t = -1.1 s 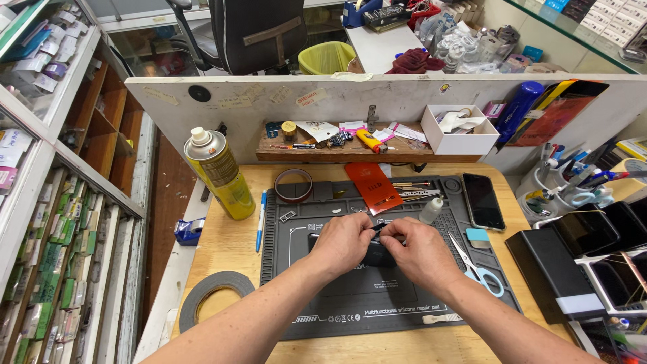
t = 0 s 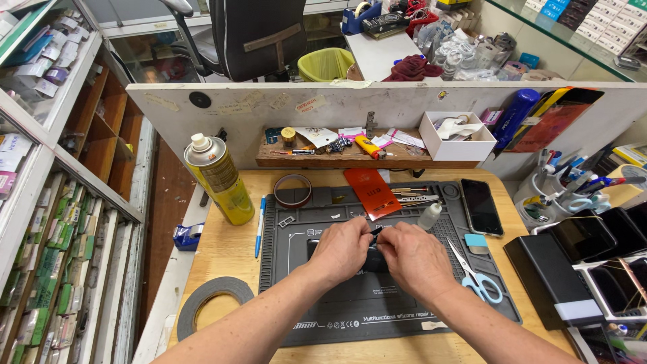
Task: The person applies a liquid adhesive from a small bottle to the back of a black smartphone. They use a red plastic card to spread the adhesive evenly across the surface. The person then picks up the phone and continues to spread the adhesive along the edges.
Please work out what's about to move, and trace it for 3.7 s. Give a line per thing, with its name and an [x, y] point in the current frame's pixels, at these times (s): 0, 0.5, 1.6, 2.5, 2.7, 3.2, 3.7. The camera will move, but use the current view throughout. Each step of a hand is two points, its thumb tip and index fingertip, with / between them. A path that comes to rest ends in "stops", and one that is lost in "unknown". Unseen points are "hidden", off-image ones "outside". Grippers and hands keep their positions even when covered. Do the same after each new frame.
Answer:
dark gray smartphone with large camera bump: [353, 255] [353, 255] [350, 230] [345, 244] stops
left hand: [369, 235]/[366, 236] [368, 227]/[367, 229] [335, 208]/[336, 197] [351, 227]/[346, 233] [346, 227]/[344, 233] stops
right hand: [381, 246]/[383, 245] [379, 245]/[380, 245] [383, 240]/[383, 245] [370, 249]/[369, 259] [365, 248]/[368, 257] stops

